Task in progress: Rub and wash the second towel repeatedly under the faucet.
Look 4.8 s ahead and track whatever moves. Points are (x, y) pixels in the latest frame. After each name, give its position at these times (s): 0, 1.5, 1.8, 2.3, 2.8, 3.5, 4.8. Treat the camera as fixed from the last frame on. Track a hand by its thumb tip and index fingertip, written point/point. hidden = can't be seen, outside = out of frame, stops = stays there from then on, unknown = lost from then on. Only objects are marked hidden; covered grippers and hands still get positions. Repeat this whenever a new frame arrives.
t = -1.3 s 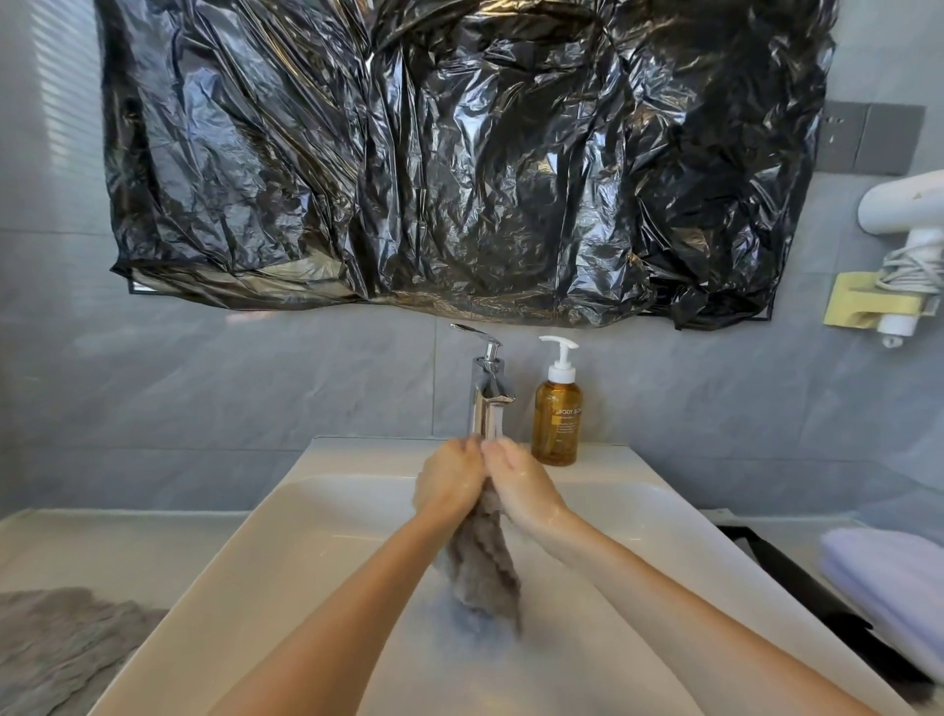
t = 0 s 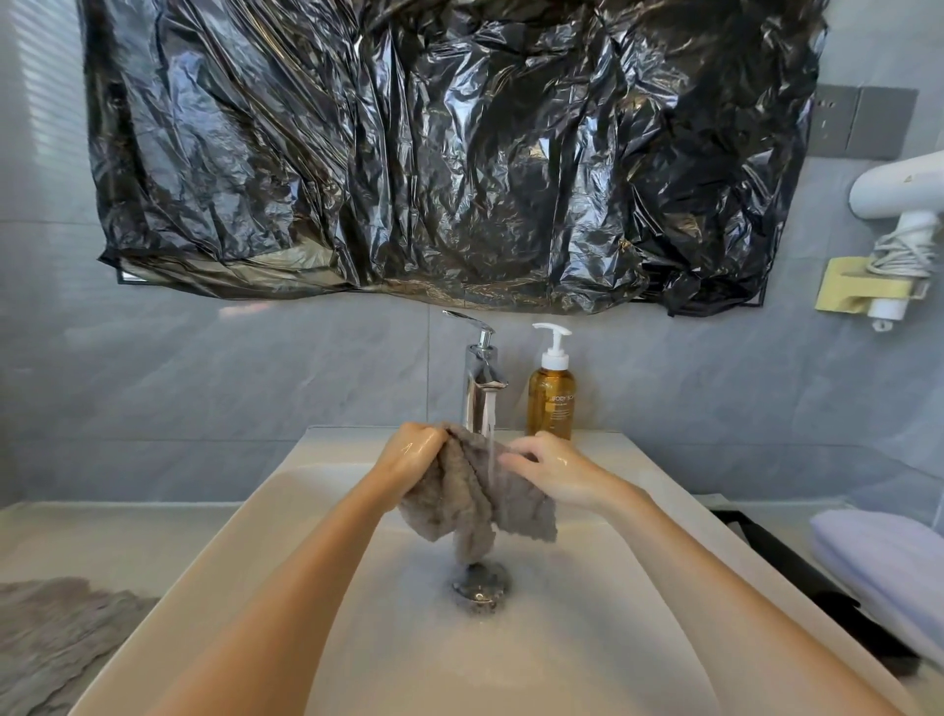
gray-brown textured towel: (475, 490) (478, 473) (491, 534) (486, 493) (482, 486) (474, 458) (402, 456)
left hand: (438, 436)/(454, 453) (466, 411)/(483, 423) (477, 409)/(479, 436) (460, 418)/(485, 439) (470, 411)/(484, 434) (457, 401)/(465, 430) (381, 394)/(383, 420)
right hand: (493, 455)/(518, 479) (491, 404)/(485, 405) (486, 408)/(475, 427) (479, 408)/(486, 409) (481, 404)/(479, 423) (486, 409)/(486, 415) (430, 433)/(422, 431)

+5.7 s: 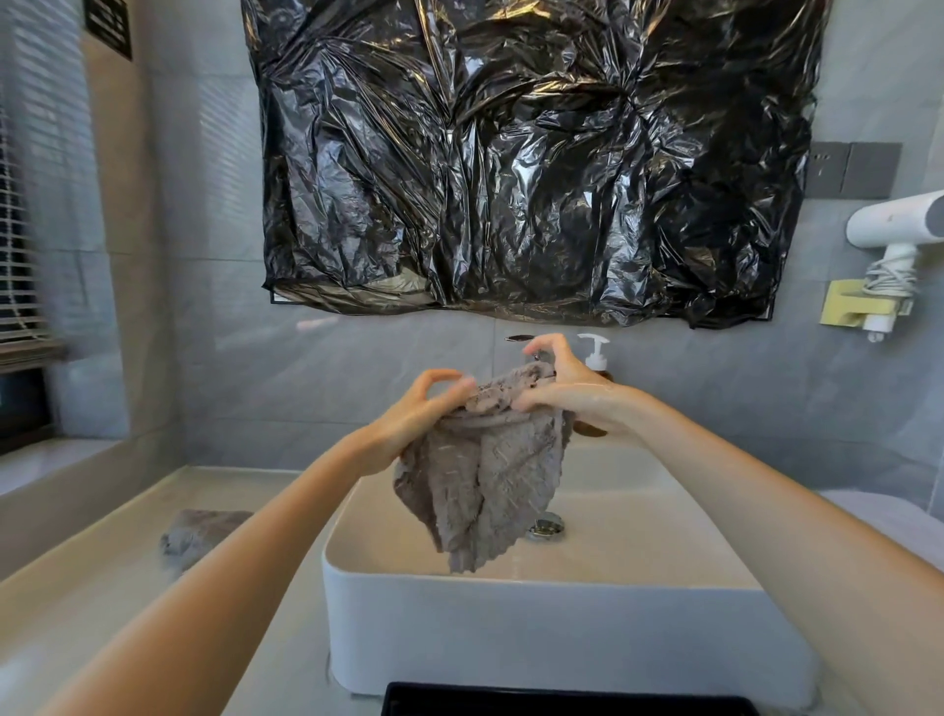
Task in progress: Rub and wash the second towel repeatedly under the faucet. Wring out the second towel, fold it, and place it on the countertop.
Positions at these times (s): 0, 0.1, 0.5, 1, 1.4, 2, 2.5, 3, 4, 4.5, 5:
gray-brown textured towel: (484, 465) (480, 474) (486, 426) (474, 425) (476, 437) (459, 405) (485, 445) (479, 461) (478, 457) (521, 441) (539, 481)
left hand: (478, 389)/(468, 382) (490, 430)/(485, 395) (434, 328)/(442, 349) (436, 291)/(434, 314) (410, 328)/(414, 349) (363, 309)/(370, 327) (384, 348)/(383, 355) (472, 362)/(508, 354) (489, 410)/(497, 408) (510, 407)/(500, 390) (510, 434)/(528, 419)
right hand: (513, 405)/(518, 361) (518, 411)/(510, 374) (535, 341)/(545, 360) (541, 390)/(533, 387) (543, 378)/(518, 379) (572, 341)/(560, 356) (581, 331)/(564, 339) (491, 350)/(493, 353) (490, 464)/(501, 386) (492, 447)/(491, 453) (487, 493)/(505, 494)

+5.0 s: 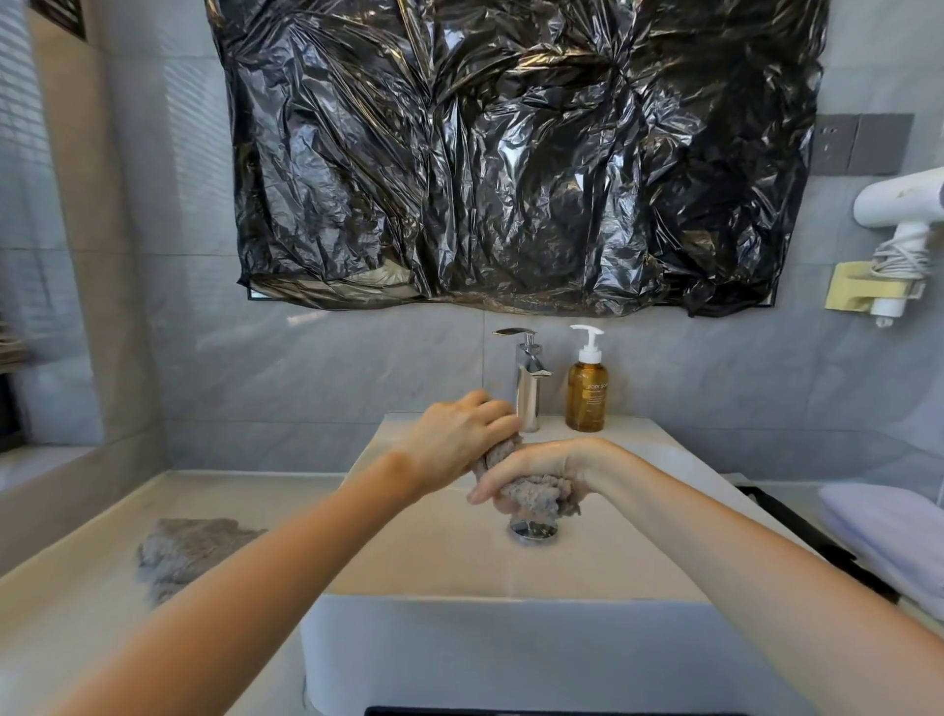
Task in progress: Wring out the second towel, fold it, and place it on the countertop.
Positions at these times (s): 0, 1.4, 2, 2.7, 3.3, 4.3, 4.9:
gray-brown textured towel: (527, 487) (553, 493) (529, 529) (528, 426) (503, 477) (485, 438) (493, 439)
left hand: (496, 436)/(515, 420) (507, 448)/(519, 443) (533, 545)/(523, 534) (464, 435)/(525, 399) (485, 481)/(481, 482) (469, 456)/(475, 415) (456, 406)/(450, 369)
right hand: (471, 501)/(490, 502) (492, 516)/(535, 508) (534, 501)/(521, 490) (507, 466)/(527, 457) (520, 481)/(514, 463) (506, 440)/(506, 444) (508, 336)/(508, 371)

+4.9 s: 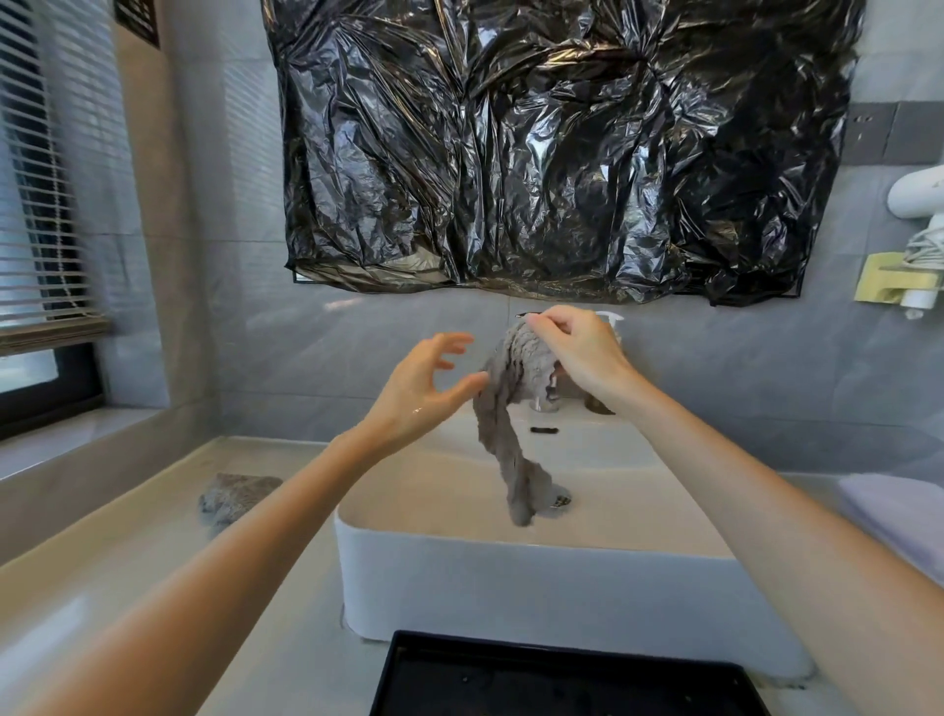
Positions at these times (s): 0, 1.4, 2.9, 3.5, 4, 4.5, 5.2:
gray-brown textured towel: (510, 406) outside (22, 529) (61, 584) (42, 633) (38, 605) (27, 579)
left hand: (479, 375)/(474, 344) outside outside outside outside outside outside
right hand: (527, 314)/(526, 346) (36, 422)/(34, 435) (137, 446)/(119, 433) (133, 490)/(146, 463) (151, 473)/(210, 447) (153, 514)/(150, 436) (188, 456)/(194, 430)

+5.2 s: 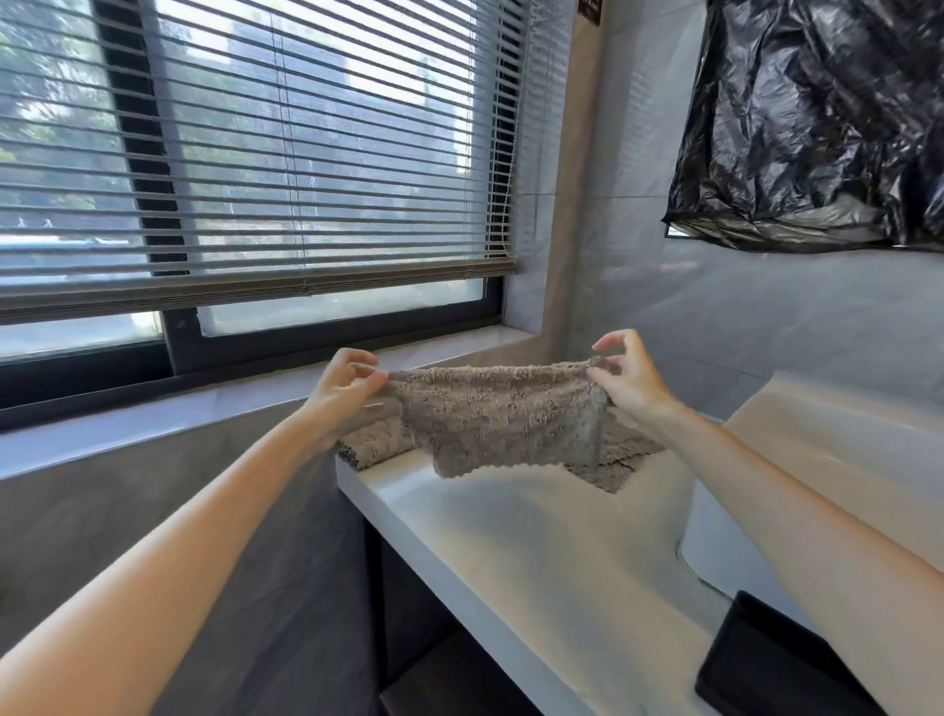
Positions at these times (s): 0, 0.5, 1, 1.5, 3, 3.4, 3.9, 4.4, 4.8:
gray-brown textured towel: (499, 416) (502, 446) (493, 450) (492, 502) (477, 511) (478, 513) (515, 550) (513, 551) (502, 473)
left hand: (384, 374)/(376, 363) (394, 368)/(396, 362) (384, 368)/(384, 364) (408, 457)/(400, 445) (415, 467)/(418, 466) (493, 466)/(488, 458) (471, 504)/(451, 518) (477, 484)/(467, 487) (453, 407)/(447, 386)
right hand: (590, 369)/(598, 349) (596, 376)/(595, 350) (587, 381)/(595, 375) (562, 478)/(575, 435) (532, 511)/(530, 506) (503, 535)/(510, 533) (571, 511)/(554, 515) (544, 501)/(554, 509) (546, 418)/(549, 393)

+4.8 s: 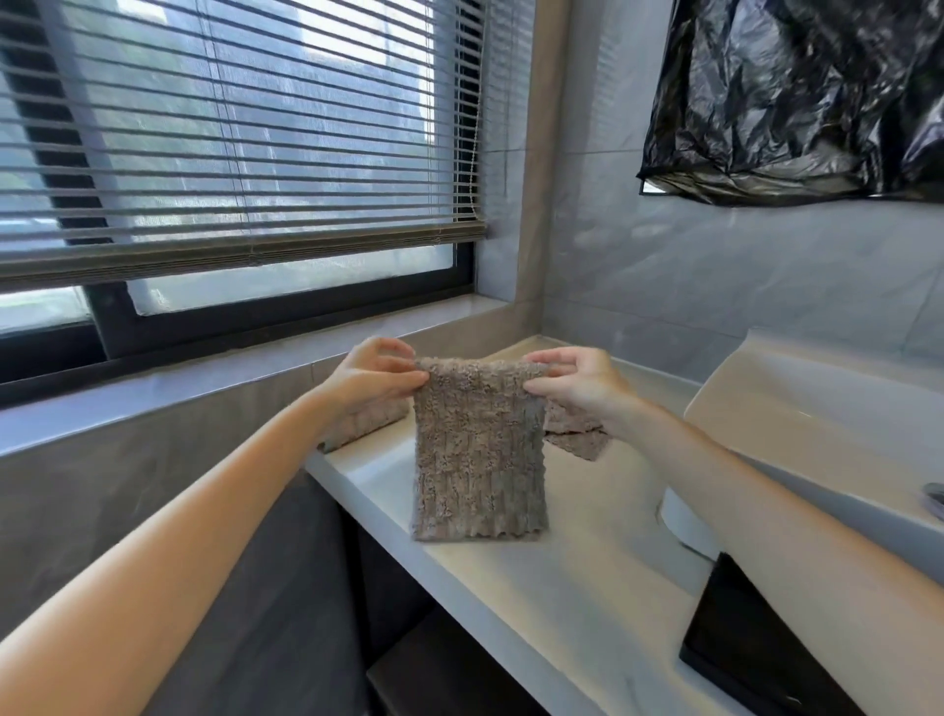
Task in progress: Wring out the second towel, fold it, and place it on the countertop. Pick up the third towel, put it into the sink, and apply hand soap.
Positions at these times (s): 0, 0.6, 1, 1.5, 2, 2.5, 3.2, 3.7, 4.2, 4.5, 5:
gray-brown textured towel: (478, 449) (490, 471) (498, 485) (498, 469) (479, 464) (373, 436) (403, 421) (367, 439) (367, 439) hidden hidden
gray-brown textured towel: (575, 430) (575, 430) (575, 430) (575, 430) (575, 430) (575, 430) (575, 430) (561, 394) (610, 394) (722, 376) outside
left hand: (423, 381)/(416, 359) (432, 489)/(436, 478) (437, 468)/(438, 465) (456, 427)/(447, 439) (450, 455)/(425, 463) (353, 442)/(328, 464) (401, 418)/(399, 416) (471, 426)/(456, 406) (600, 329)/(607, 307) (687, 262)/(728, 263) (873, 182)/(936, 167)
right hand: (522, 388)/(525, 362) (554, 494)/(542, 482) (553, 480)/(547, 462) (549, 452)/(560, 441) (520, 453)/(534, 448) (422, 421)/(421, 409) (500, 416)/(485, 401) (564, 414)/(561, 410) (618, 297)/(613, 291) (721, 282)/(744, 239) outside

